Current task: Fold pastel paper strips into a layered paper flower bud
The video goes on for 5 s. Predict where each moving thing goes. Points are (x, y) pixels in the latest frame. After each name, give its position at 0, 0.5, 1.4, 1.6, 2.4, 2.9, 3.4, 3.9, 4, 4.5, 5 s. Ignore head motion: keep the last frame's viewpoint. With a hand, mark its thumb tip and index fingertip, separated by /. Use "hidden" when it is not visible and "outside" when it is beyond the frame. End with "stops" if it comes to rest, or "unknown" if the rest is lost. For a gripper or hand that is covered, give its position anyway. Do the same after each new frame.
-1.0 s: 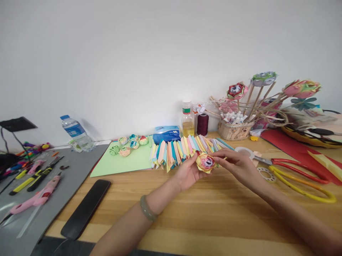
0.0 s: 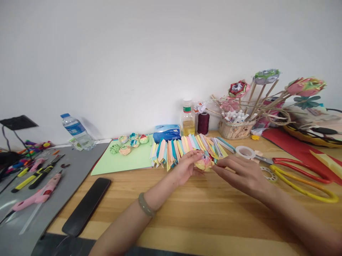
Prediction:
yellow and pink paper flower bud: (204, 162) (201, 156) (202, 158) (202, 158) (202, 156) (207, 159) (203, 160) (205, 161) (205, 161) (205, 162) (202, 159)
left hand: (200, 153)/(205, 154) (209, 164)/(199, 145) (211, 167)/(204, 149) (209, 166)/(204, 149) (209, 166)/(203, 147) (210, 165)/(208, 155) (205, 159)/(206, 152) (214, 169)/(208, 154) (214, 169)/(208, 154) (214, 170)/(210, 154) (210, 166)/(205, 152)
right hand: (221, 168)/(212, 171) (210, 161)/(211, 160) (212, 158)/(212, 162) (212, 158)/(214, 164) (218, 151)/(218, 150) (214, 164)/(210, 158) (213, 161)/(211, 157) (211, 160)/(211, 158) (212, 158)/(211, 157) (214, 158)/(214, 164) (214, 155)/(216, 164)

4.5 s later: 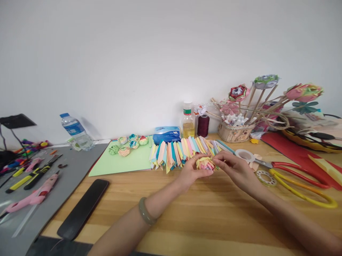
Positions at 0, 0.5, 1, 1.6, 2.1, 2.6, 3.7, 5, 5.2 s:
left hand: (214, 173)/(210, 157) (210, 169)/(205, 154) (207, 166)/(208, 154) (205, 170)/(212, 158) (205, 169)/(209, 159) (204, 167)/(204, 156) (214, 171)/(208, 158) (208, 164)/(204, 154) (213, 171)/(210, 161)
right hand: (214, 161)/(214, 167) (214, 158)/(216, 167) (212, 159)/(211, 168) (218, 163)/(212, 160) (218, 164)/(213, 163) (218, 162)/(210, 159) (214, 158)/(213, 163) (216, 157)/(219, 168) (215, 156)/(219, 167)

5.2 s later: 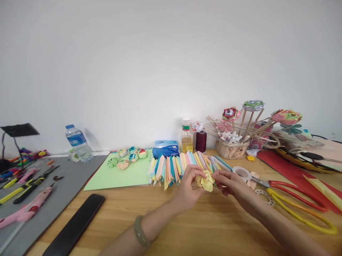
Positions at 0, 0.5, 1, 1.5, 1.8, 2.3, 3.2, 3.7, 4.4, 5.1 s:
left hand: (209, 188)/(206, 178) (207, 181)/(205, 165) (207, 182)/(205, 170) (208, 183)/(205, 171) (208, 182)/(205, 171) (208, 185)/(206, 172) (209, 187)/(208, 174) (208, 185)/(207, 173) stops
right hand: (211, 173)/(216, 184) (211, 177)/(214, 183) (212, 175)/(212, 184) (214, 177)/(211, 182) (213, 176)/(213, 184) (211, 180)/(211, 185) (210, 184)/(213, 188) (210, 180)/(210, 185) (209, 181)/(208, 185) (208, 180)/(211, 187)

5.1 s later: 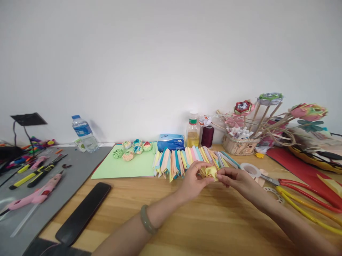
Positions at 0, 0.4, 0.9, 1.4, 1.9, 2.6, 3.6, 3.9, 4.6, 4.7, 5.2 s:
left hand: (214, 180)/(212, 167) (214, 179)/(212, 167) (201, 163)/(205, 162) (212, 173)/(206, 162) (220, 187)/(211, 164) (221, 189)/(214, 164) (214, 180)/(212, 166) (214, 180)/(212, 166) (214, 181)/(213, 167) (214, 181)/(213, 167) (213, 177)/(213, 166)
right hand: (216, 175)/(218, 182) (217, 175)/(220, 182) (223, 174)/(218, 176) (224, 167)/(220, 171) (218, 173)/(217, 171) (221, 174)/(219, 174) (216, 173)/(218, 183) stops

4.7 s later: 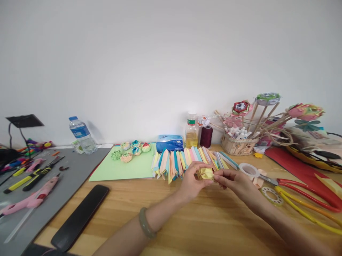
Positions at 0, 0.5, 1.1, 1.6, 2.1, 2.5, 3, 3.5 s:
left hand: (213, 182)/(212, 168) (212, 178)/(212, 167) (213, 181)/(213, 169) (215, 183)/(215, 171) (214, 182)/(214, 171) (215, 184)/(215, 172) (214, 183)/(214, 172) (209, 172)/(213, 169)
right hand: (213, 175)/(214, 182) (215, 174)/(216, 182) (215, 178)/(216, 183) (214, 181)/(215, 183) (215, 179)/(214, 183) (212, 183)/(216, 184) (211, 184)/(216, 185) (218, 176)/(215, 171)

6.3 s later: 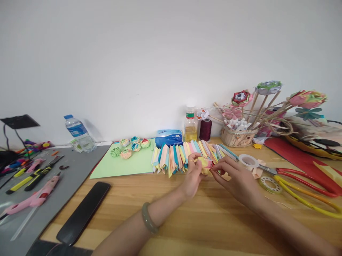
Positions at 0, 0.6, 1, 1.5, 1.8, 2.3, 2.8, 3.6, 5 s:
yellow and pink paper flower bud: (206, 166) (207, 165) (207, 168) (210, 173) (212, 176) (213, 176) (214, 181) (213, 178) (216, 169)
right hand: (214, 170)/(214, 173) (221, 166)/(220, 163) (218, 170)/(213, 166) (217, 169)/(214, 168) (218, 166)/(217, 171) (219, 169)/(216, 167) (217, 167)/(218, 173) (219, 170)/(214, 169) (221, 164)/(218, 166)

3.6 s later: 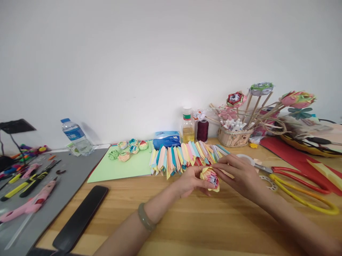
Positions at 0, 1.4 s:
yellow and pink paper flower bud: (210, 178) (212, 169)
left hand: (217, 189)/(216, 176) (210, 178)/(214, 165)

